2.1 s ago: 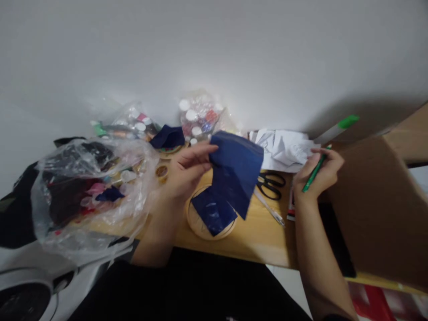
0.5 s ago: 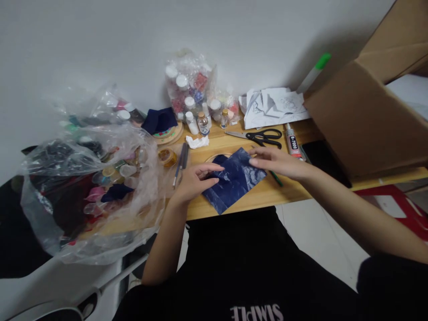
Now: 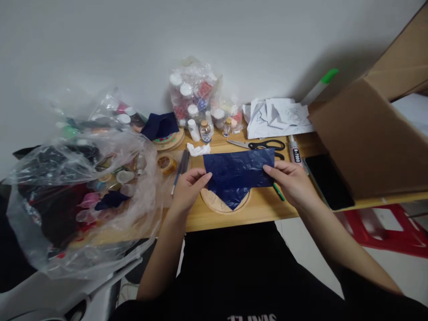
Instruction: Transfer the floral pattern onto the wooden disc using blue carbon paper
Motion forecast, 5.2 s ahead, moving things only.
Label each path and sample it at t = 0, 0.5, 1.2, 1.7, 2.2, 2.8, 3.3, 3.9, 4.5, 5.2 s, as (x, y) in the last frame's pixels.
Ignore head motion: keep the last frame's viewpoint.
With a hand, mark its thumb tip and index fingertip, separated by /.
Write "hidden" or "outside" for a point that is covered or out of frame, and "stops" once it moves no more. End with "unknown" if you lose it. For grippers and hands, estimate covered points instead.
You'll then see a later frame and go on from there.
rectangular blue carbon paper sheet: (239, 169) (241, 162) (237, 163) (238, 159) (250, 158) (249, 156) (248, 164) (251, 150) (259, 146) (263, 144)
left hand: (214, 175)/(209, 178) (216, 167)/(213, 168) (230, 162)/(231, 157) (223, 153)/(224, 152) (226, 147)/(234, 159) (226, 153)/(219, 140) (208, 138)/(243, 144) (242, 160)/(237, 159) (226, 161)/(222, 175) (233, 174)/(233, 174)
right hand: (264, 168)/(262, 169) (263, 160)/(261, 162) (243, 163)/(244, 169) (247, 158)/(245, 158) (257, 158)/(255, 163) (264, 148)/(268, 160) (270, 148)/(269, 134) (269, 147)/(270, 148) (275, 145)/(276, 147) (280, 145)/(282, 146)

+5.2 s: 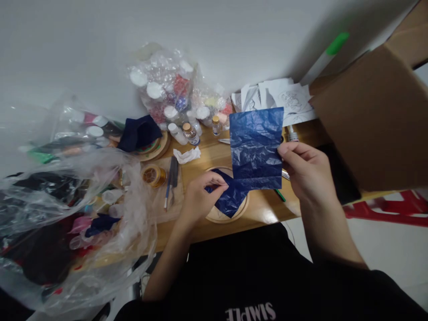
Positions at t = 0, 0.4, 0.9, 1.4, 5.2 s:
rectangular blue carbon paper sheet: (257, 149) (255, 150) (250, 165) (264, 157) (247, 179)
left hand: (226, 185)/(226, 186) (230, 183)/(224, 179) (245, 162)/(239, 157) (261, 153)/(257, 148) unknown
right hand: (277, 149)/(279, 150) (275, 149)/(278, 150) (290, 157)/(279, 157) unknown

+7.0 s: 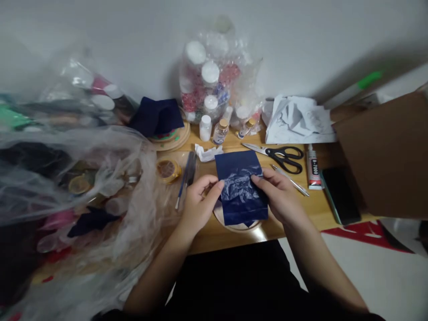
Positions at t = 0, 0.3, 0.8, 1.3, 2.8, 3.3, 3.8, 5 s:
rectangular blue carbon paper sheet: (241, 186) (287, 184) (317, 184) (323, 168) (315, 171) stops
green pencil: (293, 199) (293, 199) (293, 199) (293, 199) (349, 179) (289, 188) (274, 186) (274, 186)
white pen: (290, 181) (290, 181) (290, 181) (290, 181) (290, 181) (290, 181) hidden (321, 147)
left hand: (222, 181)/(221, 188) (226, 185)/(227, 180) (233, 181)/(236, 178) (233, 175)/(235, 174) (228, 176)/(230, 177) (228, 177)/(227, 181) stops
right hand: (251, 176)/(247, 177) (296, 185)/(293, 190) (328, 185)/(322, 183) (333, 166)/(333, 157) (332, 179)/(336, 167) (284, 174)/(286, 172) (277, 175)/(268, 172) (308, 131)/(317, 124)

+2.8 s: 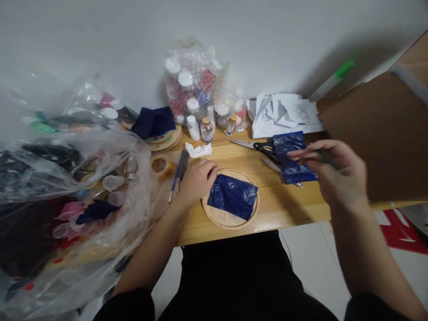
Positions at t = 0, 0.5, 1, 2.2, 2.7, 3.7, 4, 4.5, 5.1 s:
creased blue carbon paper sheet: (233, 196) (233, 196) (233, 196) (233, 196) (233, 196) (233, 196) (233, 196) (236, 200) (214, 152)
green pencil: (320, 156) (278, 178) (264, 178) stops
white pen: (278, 169) (278, 169) hidden (299, 133) (316, 130) (284, 207) (342, 209) (343, 226) (339, 221)
small paper with floral pattern: hidden hidden hidden (291, 110) (306, 101) (239, 190) (288, 169) (319, 195) (313, 197)
left hand: (215, 169)/(218, 170) (216, 170)/(216, 175) (216, 170)/(217, 175) (213, 168)/(216, 173) (215, 169)/(216, 173) (211, 179)/(204, 185) (222, 183)/(220, 181) (228, 188)/(226, 184) (206, 162)/(206, 160)
right hand: (305, 158)/(308, 147) (271, 164)/(274, 163) (265, 166)/(256, 165) (286, 120)/(295, 114) (319, 113)/(321, 109) (260, 189)/(265, 184) (301, 179)/(315, 176) (311, 190)/(310, 190) (305, 192)/(311, 191)

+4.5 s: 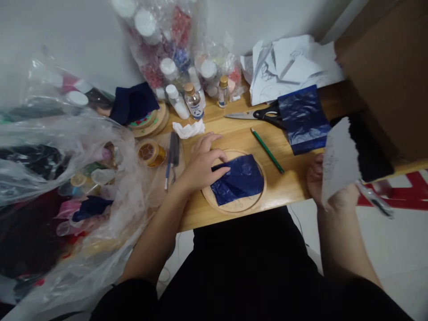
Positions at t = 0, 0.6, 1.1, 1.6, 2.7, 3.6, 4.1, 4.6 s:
creased blue carbon paper sheet: (237, 179) (204, 127) (227, 163) (227, 163) (227, 163) (174, 127) (166, 132) (185, 143)
white pen: (371, 196) (365, 191) (360, 187) (361, 189) (361, 189) (344, 202) (314, 214) (309, 228)
small paper with floral pattern: (339, 162) (330, 165) (315, 170) (310, 173) (311, 173) (275, 204) (257, 211) (252, 221)
round wooden disc: (234, 181) (234, 181) (234, 181) (234, 181) (235, 184) (234, 179) (234, 179) (241, 172)
left hand: (227, 167)/(225, 164) (197, 141)/(196, 138) (223, 197)/(227, 177) (204, 189)/(201, 202) (203, 174)/(200, 184) (156, 150)/(134, 129) (144, 152)/(128, 140) (158, 153)/(164, 144)
right hand: (328, 157)/(326, 158) (320, 160)/(328, 159) (316, 162)/(328, 159) (316, 163)/(328, 158) (318, 163)/(330, 158) (293, 183)/(302, 173) (272, 194)/(271, 190) (266, 205)/(264, 202)

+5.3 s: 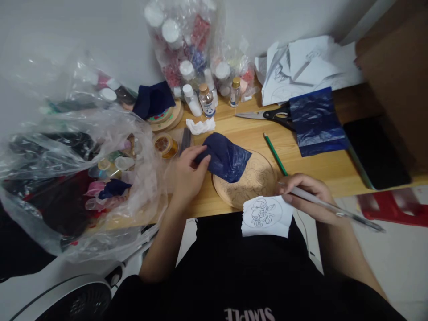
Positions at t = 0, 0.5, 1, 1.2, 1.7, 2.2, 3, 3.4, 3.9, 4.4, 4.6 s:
creased blue carbon paper sheet: (225, 158) (232, 163) (238, 163) (238, 163) (238, 163) (238, 163) (238, 163) (217, 121) (245, 171) (232, 156) (232, 156)
white pen: (331, 208) (337, 202) (347, 193) (348, 192) (360, 182) (383, 171) hidden hidden (397, 181) (297, 175) (266, 168)
small paper with floral pattern: (267, 217) (279, 224) (338, 235) (337, 234) (328, 218) (356, 209) (368, 171) (365, 171) (360, 172) (254, 169) (245, 164)
left hand: (206, 156)/(207, 147) (207, 171)/(219, 154) (208, 165)/(218, 148) (209, 167)/(214, 151) (239, 175)/(237, 150) (255, 201)/(251, 159) (216, 161)/(225, 155) (206, 140)/(209, 140) (216, 169)/(232, 167) (241, 209)/(234, 162) (238, 195)/(233, 157)
right hand: (281, 199)/(283, 193) (289, 195)/(295, 188) (321, 187)/(318, 182) (321, 185)/(318, 182) (317, 176)/(314, 172) (340, 163)/(333, 159) (346, 143)/(339, 159) (344, 143)/(337, 158) (340, 146)/(334, 158) (279, 155)/(276, 153) (266, 149)/(258, 145)

